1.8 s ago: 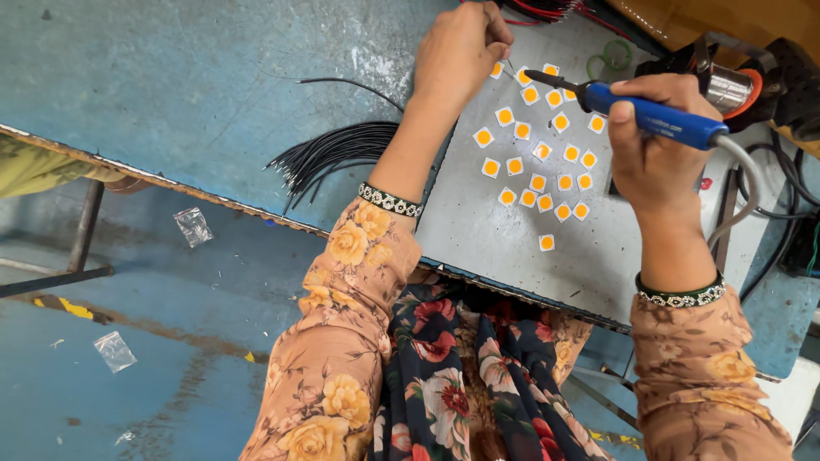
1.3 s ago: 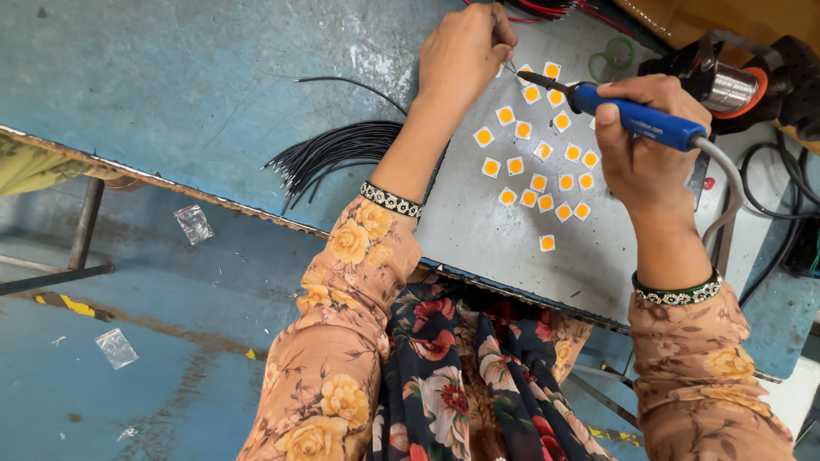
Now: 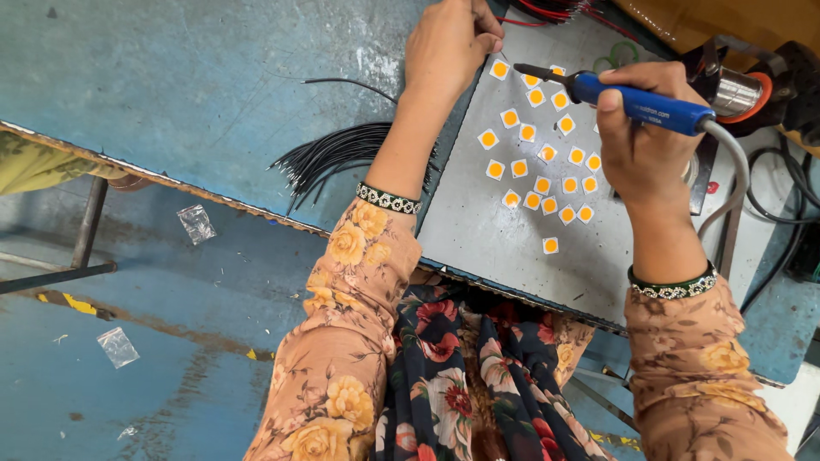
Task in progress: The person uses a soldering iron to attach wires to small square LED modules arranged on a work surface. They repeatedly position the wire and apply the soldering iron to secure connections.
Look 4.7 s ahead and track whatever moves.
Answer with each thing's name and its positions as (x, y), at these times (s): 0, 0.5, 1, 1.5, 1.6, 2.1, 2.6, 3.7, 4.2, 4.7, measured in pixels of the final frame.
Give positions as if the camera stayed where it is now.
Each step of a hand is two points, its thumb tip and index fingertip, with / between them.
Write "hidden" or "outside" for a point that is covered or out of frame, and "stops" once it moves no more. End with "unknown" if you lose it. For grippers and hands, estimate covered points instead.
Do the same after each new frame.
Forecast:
blue soldering iron: (615, 97) (608, 94) (609, 99) (597, 102) (602, 101) (603, 103) (583, 106) (605, 111) (642, 164) (628, 174)
thin silver solder wire: (500, 50) (498, 51) (500, 54) (501, 54) (503, 47) (472, 56) (473, 60) (479, 60) (520, 100) (517, 101)
left hand: (497, 39)/(489, 34) (494, 41)/(489, 38) (494, 43)/(489, 40) (495, 42)/(490, 39) (496, 37)/(491, 34) (470, 39)/(463, 26) (471, 44)/(467, 35) (479, 39)/(470, 32) (513, 92)/(518, 86) (510, 91)/(516, 83)
right hand: (603, 92)/(616, 83) (597, 88)/(609, 81) (592, 92)/(608, 84) (579, 100)/(592, 95) (588, 98)/(601, 91) (589, 101)/(604, 92) (569, 102)/(582, 96) (585, 108)/(603, 99) (638, 163)/(648, 152) (619, 174)/(632, 162)

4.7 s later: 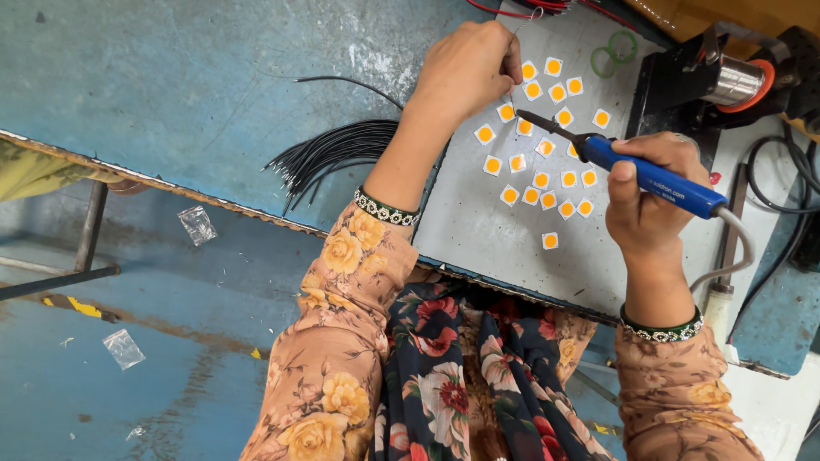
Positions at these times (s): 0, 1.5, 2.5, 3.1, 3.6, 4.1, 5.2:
blue soldering iron: (624, 164) (601, 162) (575, 175) (641, 182) (629, 202) (618, 201) (612, 201)
thin silver solder wire: (511, 92) (490, 89) (494, 75) (524, 72) (528, 110) stops
left hand: (504, 83)/(509, 74) (487, 81)/(487, 71) (491, 67)/(492, 57) (522, 80)/(519, 70) (520, 106)/(525, 102) stops
right hand: (614, 164)/(628, 152) (585, 158)/(603, 146) (550, 173)/(569, 160) (619, 180)/(642, 161) (615, 203)/(635, 186) (602, 199)/(621, 185) (589, 194)/(611, 185)

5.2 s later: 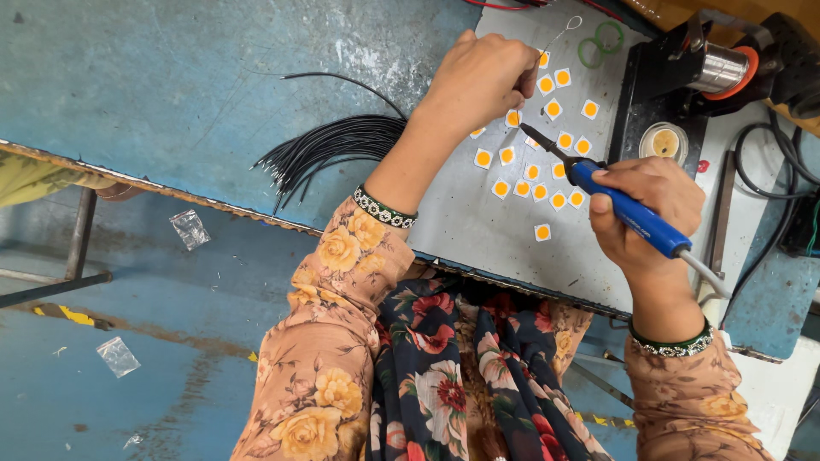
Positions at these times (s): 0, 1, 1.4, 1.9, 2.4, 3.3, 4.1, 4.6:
blue soldering iron: (607, 192) (616, 191) (611, 189) (601, 191) (616, 181) (606, 161) (664, 164) (656, 209)
thin silver solder wire: (520, 101) (521, 103) (521, 103) (520, 102) (515, 76) (509, 86) (524, 70) (544, 123)
left hand: (514, 98)/(518, 93) (514, 100)/(514, 96) (514, 103)/(515, 98) (516, 99)/(516, 94) (507, 74)/(506, 70) (498, 82)/(499, 83) (524, 66)/(523, 59) (544, 112)/(546, 103)
right hand: (584, 185)/(606, 176) (595, 190)/(614, 178) (590, 187)/(611, 176) (578, 189)/(599, 178) (593, 178)/(615, 166) (586, 156)/(605, 146) (659, 164)/(676, 147) (656, 210)/(663, 196)

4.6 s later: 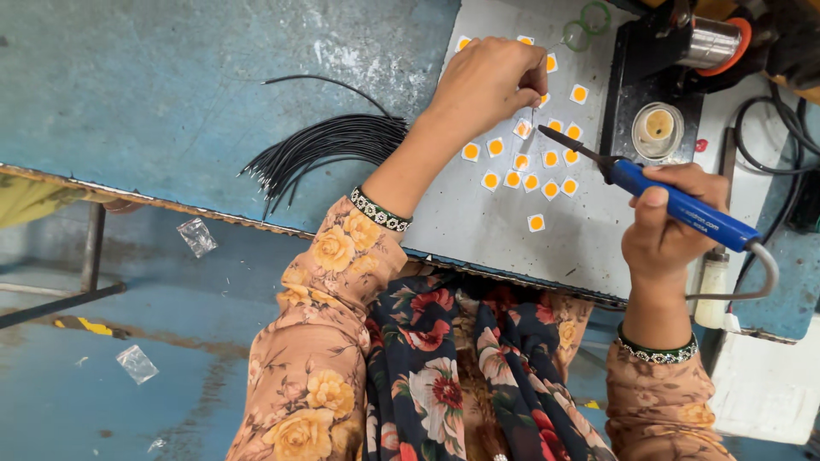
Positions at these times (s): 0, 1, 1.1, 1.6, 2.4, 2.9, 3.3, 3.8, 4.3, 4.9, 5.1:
blue soldering iron: (652, 191) (617, 193) (628, 190) (624, 190) (632, 196) (618, 197) (601, 201) (670, 188) (660, 139) (647, 137) (647, 138)
thin silver solder wire: (533, 109) (525, 110) (525, 110) (526, 108) (509, 113) (511, 117) (513, 116) (537, 72) stops
left hand: (532, 97)/(533, 88) (525, 101)/(523, 93) (525, 99)/(524, 93) (522, 97)/(523, 92) (506, 102)/(507, 96) (508, 107)/(507, 100) (509, 109)/(507, 102) (534, 65)/(535, 54) (530, 65)/(527, 57) stops
right hand: (651, 192)/(660, 177) (599, 190)/(619, 181) (608, 186)/(628, 175) (602, 189)/(626, 176) (624, 198)/(642, 181) (602, 196)/(624, 178) (581, 198)/(602, 189) (669, 192)/(686, 171) (663, 139)/(673, 125) (645, 135)/(655, 126) (647, 133)/(656, 124)

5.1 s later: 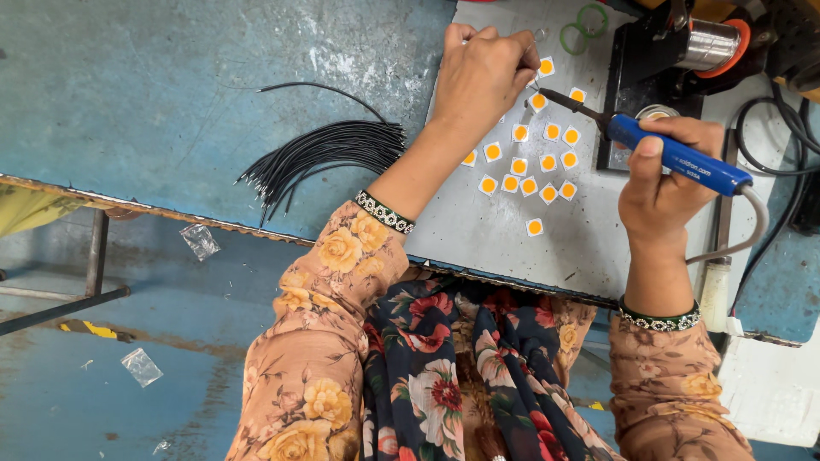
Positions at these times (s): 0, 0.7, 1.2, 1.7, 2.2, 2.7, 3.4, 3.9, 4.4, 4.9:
blue soldering iron: (647, 142) (641, 144) (666, 117) (653, 168) (642, 165) (641, 164) (623, 171) (664, 178) (708, 188) (621, 207)
thin silver solder wire: (533, 79) (534, 79) (527, 53) (527, 101) (530, 99) (531, 99) (533, 88) (523, 69) (522, 40) (475, 147)
left hand: (532, 68)/(529, 66) (535, 70)/(532, 68) (527, 52)/(522, 43) (525, 94)/(524, 91) (527, 93)/(525, 91) (527, 94)/(526, 91) (531, 83)/(531, 81) (527, 65)/(521, 52) (520, 38)/(519, 35) (468, 148)/(460, 141)
right hand: (646, 138)/(657, 128) (630, 140)/(641, 130) (648, 110)/(665, 104) (647, 164)/(658, 157) (628, 160)/(643, 147) (628, 161)/(642, 151) (602, 169)/(620, 161) (666, 181)/(674, 168) (717, 188)/(721, 174) (621, 212)/(632, 192)

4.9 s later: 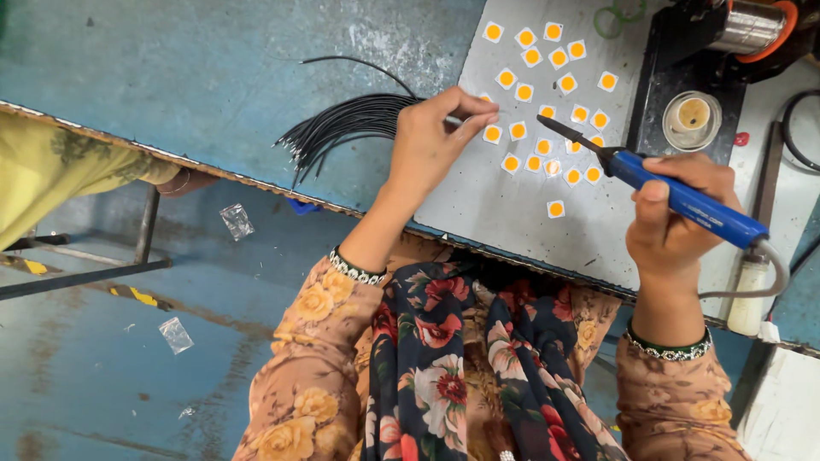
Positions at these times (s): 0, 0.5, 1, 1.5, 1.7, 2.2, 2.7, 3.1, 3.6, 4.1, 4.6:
blue soldering iron: (653, 183) (622, 185) (619, 187) (607, 183) (606, 182) (617, 175) (599, 169) (659, 174) (621, 202) (615, 203) (587, 201)
left hand: (492, 118)/(485, 111) (487, 106)/(470, 106) (485, 100)/(466, 100) (485, 99)/(465, 99) (485, 98)/(467, 98) (487, 101)/(473, 97) (489, 100)/(472, 97) (490, 104)/(475, 106) (489, 108)/(476, 112) (487, 111)/(473, 112) (493, 107)/(477, 109)
right hand: (652, 187)/(668, 168) (608, 187)/(630, 168) (601, 190)/(622, 174) (585, 184)/(606, 171) (583, 183)/(607, 171) (594, 174)/(616, 165) (570, 170)/(595, 160) (658, 185)/(677, 159) (615, 208)/(631, 186) (604, 210)/(624, 187) (566, 195)/(585, 188)

